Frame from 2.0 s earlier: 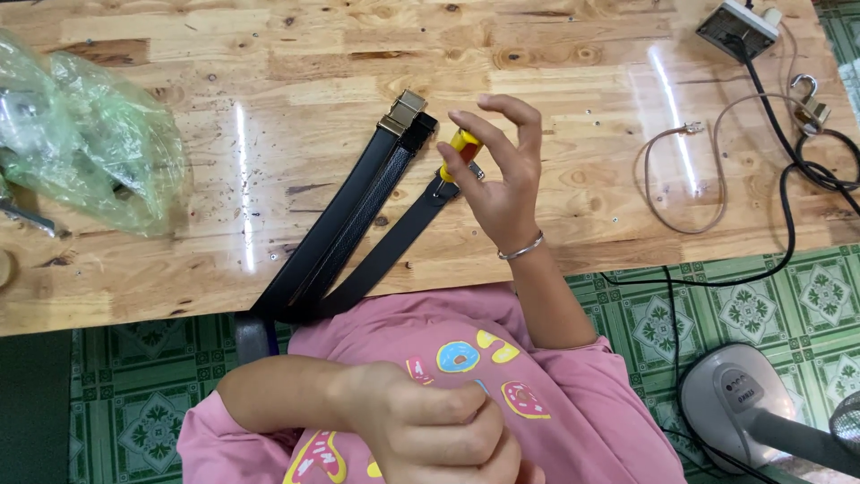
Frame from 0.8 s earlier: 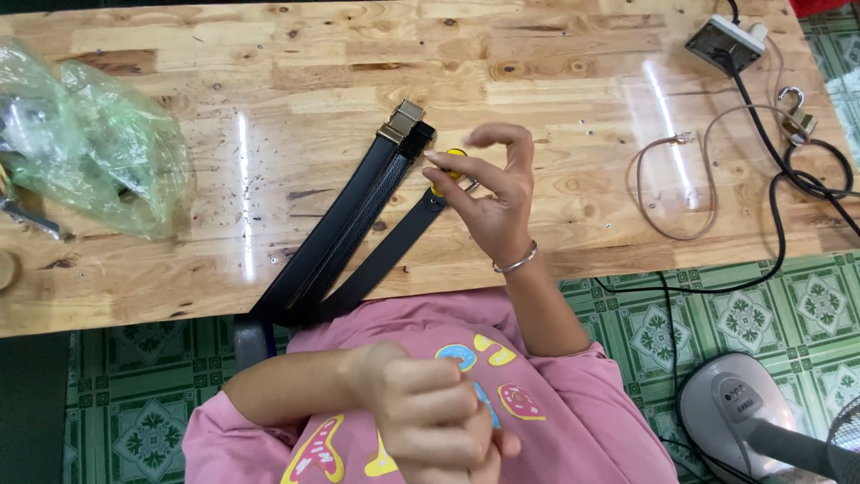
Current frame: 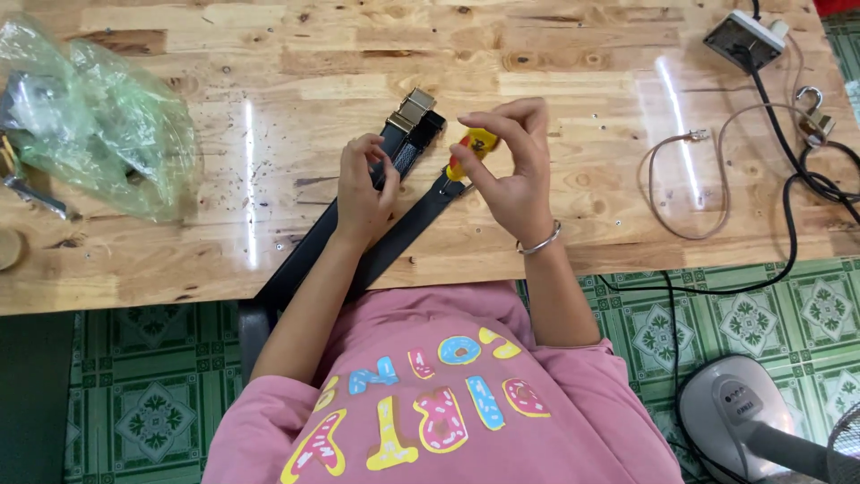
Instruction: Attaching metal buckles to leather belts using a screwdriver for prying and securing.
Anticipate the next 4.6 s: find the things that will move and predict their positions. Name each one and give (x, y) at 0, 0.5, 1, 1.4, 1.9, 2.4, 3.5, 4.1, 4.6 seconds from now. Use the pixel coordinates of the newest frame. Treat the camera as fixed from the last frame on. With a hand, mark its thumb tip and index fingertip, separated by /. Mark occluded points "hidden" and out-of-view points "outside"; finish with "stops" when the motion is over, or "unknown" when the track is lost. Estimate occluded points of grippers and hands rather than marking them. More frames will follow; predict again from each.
right hand: (455, 145)/(464, 115) (470, 137)/(475, 101) (453, 138)/(472, 91) (459, 146)/(478, 108) (460, 140)/(463, 102) (480, 134)/(466, 105) (473, 156)/(459, 103) (459, 154)/(462, 115) (436, 166)/(443, 117)

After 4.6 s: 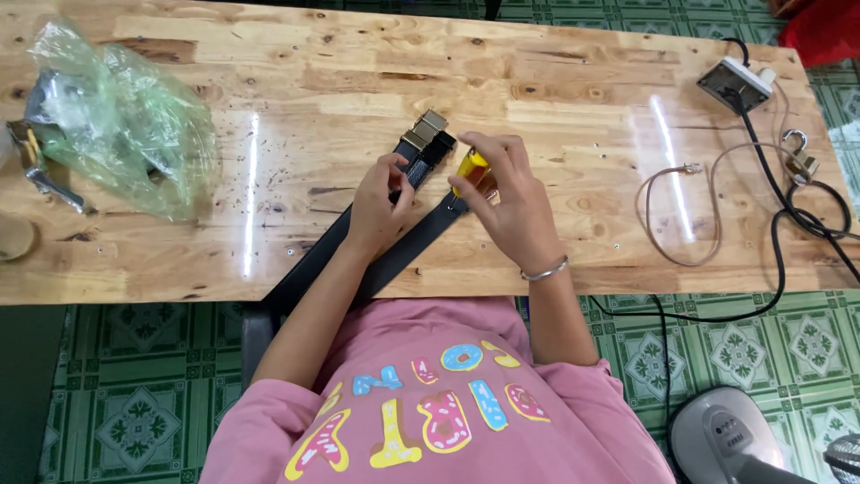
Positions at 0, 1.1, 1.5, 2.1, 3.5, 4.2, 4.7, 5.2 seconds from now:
right hand: (455, 177)/(465, 132) (471, 163)/(478, 136) (470, 162)/(473, 131) (482, 162)/(481, 121) (474, 164)/(475, 115) (477, 172)/(478, 127) (478, 165)/(488, 117) (468, 167)/(478, 127)

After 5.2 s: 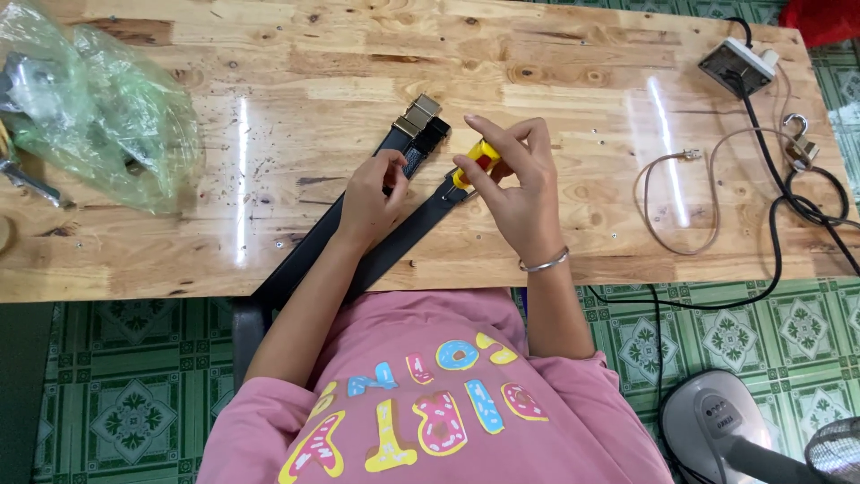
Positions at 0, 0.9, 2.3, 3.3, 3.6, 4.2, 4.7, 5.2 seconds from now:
yellow and red screwdriver: (474, 164) (479, 155) (478, 163) (525, 150) stops
right hand: (463, 158)/(473, 115) (472, 163)/(488, 105) (457, 166)/(470, 152) (510, 150)/(518, 130) stops

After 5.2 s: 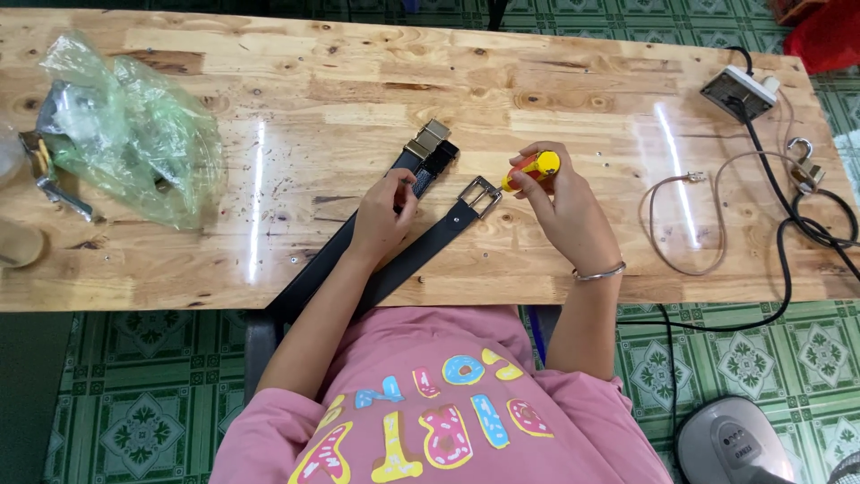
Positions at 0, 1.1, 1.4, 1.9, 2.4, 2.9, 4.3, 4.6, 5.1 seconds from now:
left hand: (408, 188)/(415, 182) (458, 248)/(468, 213) stops
right hand: (515, 173)/(526, 154) (510, 171)/(521, 152) (510, 171)/(520, 152) (523, 171)/(536, 153) (528, 161)/(543, 148) (523, 164)/(537, 149) (525, 160)/(536, 148) stops

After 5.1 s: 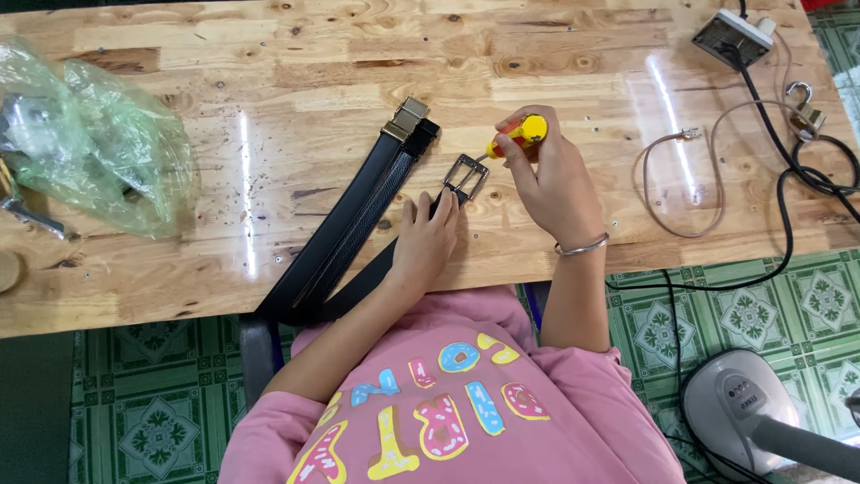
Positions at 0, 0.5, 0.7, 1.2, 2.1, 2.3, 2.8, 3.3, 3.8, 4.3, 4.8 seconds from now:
yellow and red screwdriver: (515, 137) (511, 138) (510, 138) (512, 138) (483, 163) (481, 165) (475, 164) (471, 173) (476, 165) stops
black belt with pin buckle: (400, 243) (401, 244) (400, 243) (400, 243) (420, 230) stops
left hand: (448, 229)/(451, 196) (447, 227)/(451, 195) (448, 227)/(451, 196) (448, 229)/(451, 197) (433, 216)/(430, 203) (426, 219)/(434, 207) (424, 224)/(436, 209) (425, 224)/(438, 210) (421, 223)/(435, 209) stops
right hand: (500, 134)/(512, 120) (499, 134)/(508, 122) (497, 137)/(507, 122) (500, 135)/(509, 121) (466, 163)/(481, 143) (464, 163)/(477, 146) (459, 161)/(473, 146) (452, 173)/(465, 152) (475, 161)/(468, 118) (470, 156)/(466, 131) (485, 157)/(469, 115)

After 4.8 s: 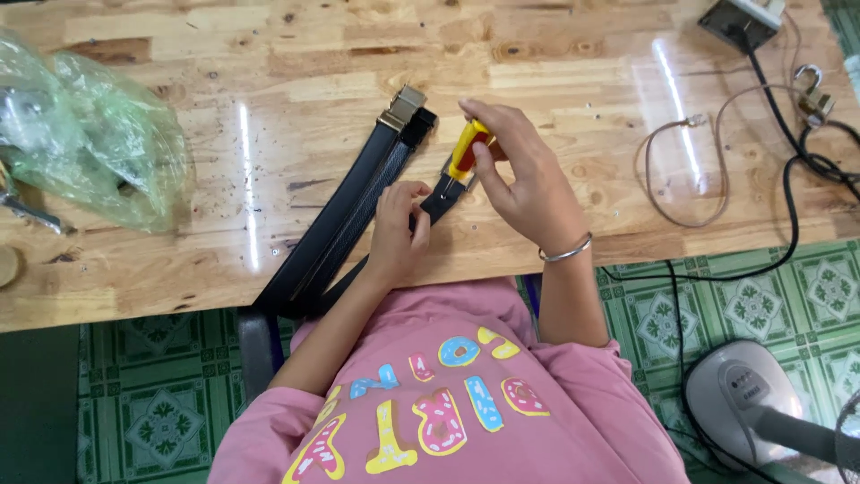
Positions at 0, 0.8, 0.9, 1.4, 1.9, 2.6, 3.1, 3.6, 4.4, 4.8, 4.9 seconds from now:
yellow and red screwdriver: (468, 151) (464, 160) (472, 160) (534, 138) (540, 135) (528, 141) (512, 148) (509, 155) (497, 144) (528, 126) (540, 129)
black belt with pin buckle: (415, 222) (418, 224) (428, 217) (396, 248) (396, 248) (396, 248) (396, 248) (396, 248) (388, 252) (382, 239) (382, 241)
left hand: (415, 212)/(427, 197) (423, 214)/(433, 203) (435, 225)/(441, 225) outside outside/(629, 476) (539, 349)/(541, 359) (509, 307)/(519, 315) (510, 305)/(522, 310) (397, 280)/(359, 224) (387, 266)/(371, 224) (387, 264)/(371, 219)
right hand: (479, 144)/(461, 100) (461, 159)/(449, 118) (470, 158)/(458, 113) (536, 138)/(525, 101) (545, 134)/(543, 94) (534, 139)/(528, 102) (522, 139)/(512, 111) (521, 149)/(507, 117) (482, 161)/(500, 153) (504, 136)/(518, 124) (514, 129)/(544, 122)

